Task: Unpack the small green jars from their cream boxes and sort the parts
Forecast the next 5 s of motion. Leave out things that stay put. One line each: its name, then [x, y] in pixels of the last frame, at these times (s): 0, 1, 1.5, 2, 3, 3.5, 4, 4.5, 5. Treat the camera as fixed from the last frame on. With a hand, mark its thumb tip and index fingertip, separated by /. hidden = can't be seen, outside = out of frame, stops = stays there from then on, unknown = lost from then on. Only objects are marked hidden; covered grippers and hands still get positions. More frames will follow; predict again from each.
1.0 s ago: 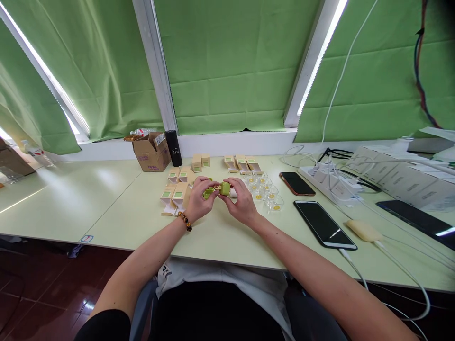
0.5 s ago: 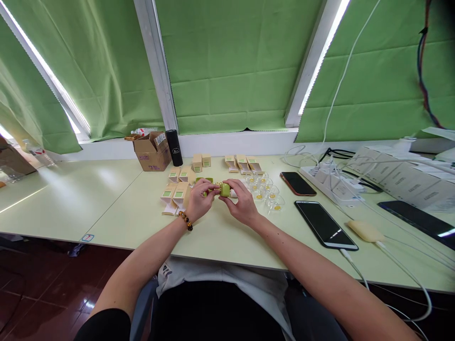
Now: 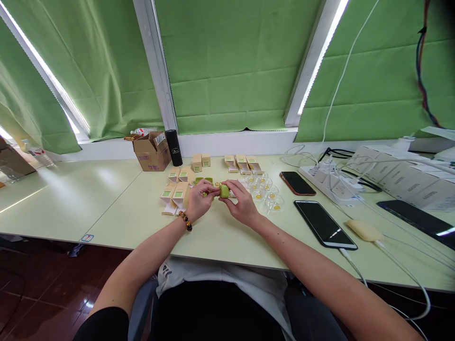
green square jar lid: [224, 191] [224, 189] [221, 191] [222, 192] [221, 188] [211, 179] [209, 178] [209, 177] [207, 184]
small gold ring fitting: [217, 192] hidden hidden hidden hidden [226, 192] [223, 196] stops
left hand: [221, 191]/[219, 193] [222, 194]/[222, 180] [222, 196]/[223, 185] [222, 196]/[224, 185] [222, 193]/[221, 182] [210, 184]/[207, 173] [210, 182]/[208, 177] [203, 174]/[208, 182] [213, 182]/[209, 188]
right hand: [221, 197]/[220, 185] [226, 194]/[223, 183] [230, 191]/[221, 190] [231, 189]/[224, 191] [230, 190]/[226, 191] [229, 190]/[225, 193] [227, 196]/[225, 198] [229, 191]/[228, 194] [247, 186]/[244, 189]

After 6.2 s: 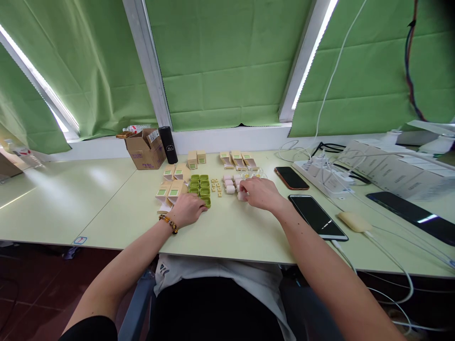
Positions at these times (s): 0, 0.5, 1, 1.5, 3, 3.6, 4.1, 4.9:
cream box with green label: [201, 157] [201, 157] [201, 157] [201, 157] [216, 166] [219, 189] [207, 185] [215, 187]
left hand: [206, 207]/[200, 213] [207, 207]/[201, 212] [190, 183]/[187, 193] [195, 165]/[195, 157] [207, 157]/[205, 152] [209, 185]/[215, 179] [215, 191]/[208, 174] [206, 191]/[219, 183]
right hand: [250, 195]/[245, 194] [252, 195]/[244, 192] [231, 187]/[232, 191] [224, 207]/[226, 210] [225, 186]/[232, 165] [215, 199]/[222, 173] [228, 188]/[228, 171] [223, 194]/[223, 175]

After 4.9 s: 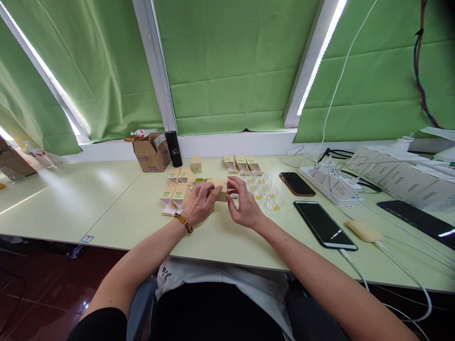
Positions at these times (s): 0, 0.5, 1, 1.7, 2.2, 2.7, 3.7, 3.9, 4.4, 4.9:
cream box with green label: [219, 190] [221, 192] [219, 191] [217, 189] [220, 192] [214, 189] [207, 175] [208, 176] [221, 185] [224, 182]
green square jar lid with gold ring: hidden hidden hidden [219, 188] [224, 186] [230, 185] [228, 216] stops
clear square outer jar: hidden hidden hidden hidden hidden [225, 187] [227, 222] stops
left hand: [210, 194]/[223, 187] [212, 195]/[222, 186] [214, 195]/[220, 187] [212, 194]/[216, 176] [213, 196]/[228, 184] [207, 192]/[220, 177] [201, 174]/[210, 170] [203, 176]/[211, 171] [212, 185]/[214, 174] [220, 194]/[217, 177]
right hand: [228, 198]/[227, 178] [228, 196]/[229, 179] [242, 184]/[236, 173] [231, 190]/[227, 189] [226, 190]/[228, 194] [233, 182]/[237, 185] [225, 205]/[227, 206] [225, 194]/[226, 195] [228, 188]/[223, 186] [229, 184]/[226, 184]

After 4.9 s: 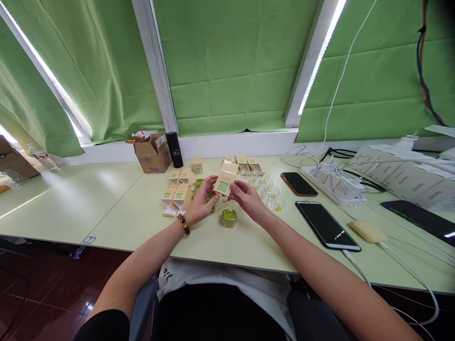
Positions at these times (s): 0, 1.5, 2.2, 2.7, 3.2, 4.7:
left hand: [221, 195]/[218, 178] [220, 193]/[217, 179] [221, 195]/[218, 179] [223, 196]/[217, 178] [216, 187]/[219, 188] [216, 186]/[214, 189]

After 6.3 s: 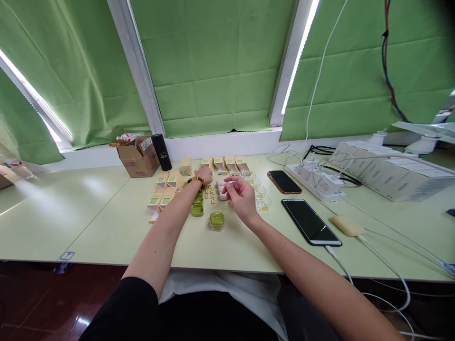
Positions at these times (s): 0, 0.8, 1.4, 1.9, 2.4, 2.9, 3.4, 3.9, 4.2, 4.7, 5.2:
green square jar lid with gold ring: [217, 219] [217, 219] [211, 190] [209, 190] [207, 189] [211, 187] [210, 191] [200, 185] [190, 179] stops
clear square outer jar: [217, 226] [217, 226] [217, 192] [214, 193] [214, 191] [215, 193] [216, 195] [219, 193] [218, 192] [230, 176] [252, 202]
white inner jar cup: hidden hidden hidden hidden hidden hidden hidden [207, 188] [196, 182] stops
left hand: [217, 176]/[214, 175] [212, 214]/[221, 199] [213, 192]/[214, 188] [210, 196]/[209, 176] [206, 196]/[207, 180] [212, 196]/[207, 183] [208, 190]/[208, 184] [194, 181]/[195, 184] [186, 176]/[186, 180] [189, 177]/[189, 182] [190, 177]/[189, 182]
right hand: [224, 181]/[225, 183] [228, 181]/[228, 181] [225, 182]/[226, 181] [215, 195]/[217, 185] [214, 198]/[216, 184] [217, 192]/[216, 186] [210, 199]/[213, 186] [214, 198]/[213, 185] [216, 198]/[217, 183] [234, 177]/[236, 179] [253, 199]/[251, 204]

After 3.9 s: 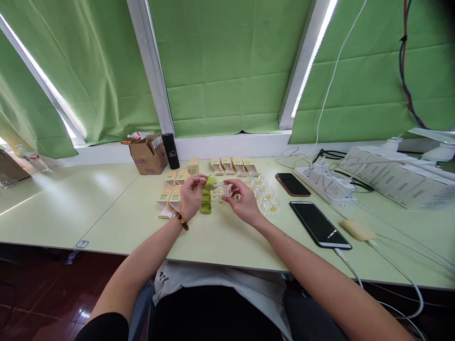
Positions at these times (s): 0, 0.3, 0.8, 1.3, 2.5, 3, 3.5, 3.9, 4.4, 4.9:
green square jar lid with gold ring: [210, 183] [200, 177] [199, 180] [200, 180] [203, 181] [208, 185] [222, 186] [220, 187] [221, 186] hidden
clear square outer jar: [229, 191] [229, 189] [242, 174] [260, 202] [256, 202] [258, 206] stops
white inner jar cup: [217, 186] [205, 180] [205, 180] [206, 180] [208, 180] [213, 184] [215, 186] [215, 189] [217, 188] [219, 190]
left hand: [205, 179]/[205, 181] [196, 173]/[196, 178] [199, 175]/[198, 179] [200, 175]/[199, 180] [204, 178]/[203, 181] [213, 185]/[209, 186] [216, 192]/[214, 185] [218, 192]/[216, 184] [217, 193]/[221, 181] [218, 194]/[222, 184]
right hand: [223, 196]/[223, 184] [226, 195]/[227, 181] [245, 176]/[246, 178] [261, 199]/[259, 203] [256, 198]/[250, 188] [213, 192]/[213, 178] [219, 191]/[223, 180] [221, 187]/[224, 178] [220, 185]/[216, 179] [221, 189]/[216, 182]

